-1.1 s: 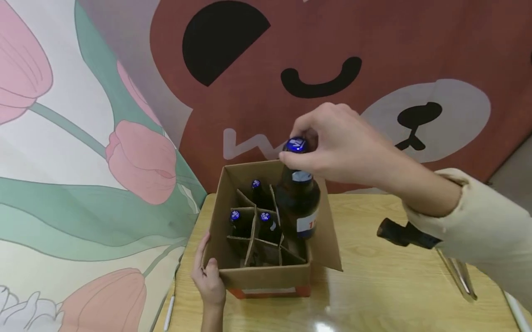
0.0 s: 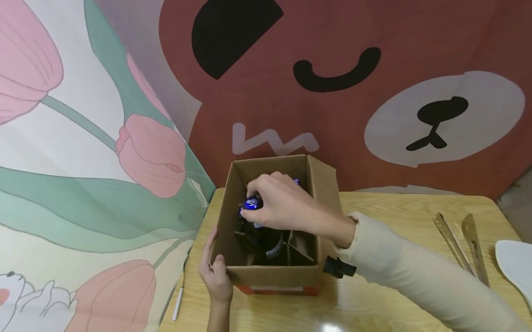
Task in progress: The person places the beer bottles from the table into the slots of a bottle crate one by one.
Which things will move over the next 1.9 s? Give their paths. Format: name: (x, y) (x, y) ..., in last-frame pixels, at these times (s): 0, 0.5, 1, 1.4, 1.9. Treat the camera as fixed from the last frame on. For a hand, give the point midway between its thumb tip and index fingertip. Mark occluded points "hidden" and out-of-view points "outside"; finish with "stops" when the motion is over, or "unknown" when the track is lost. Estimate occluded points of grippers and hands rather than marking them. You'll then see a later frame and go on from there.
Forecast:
brown beer bottle with blue cap: (263, 236) (263, 246) (267, 253) stops
right hand: (248, 213) (252, 230) (264, 245) (270, 251) (268, 258)

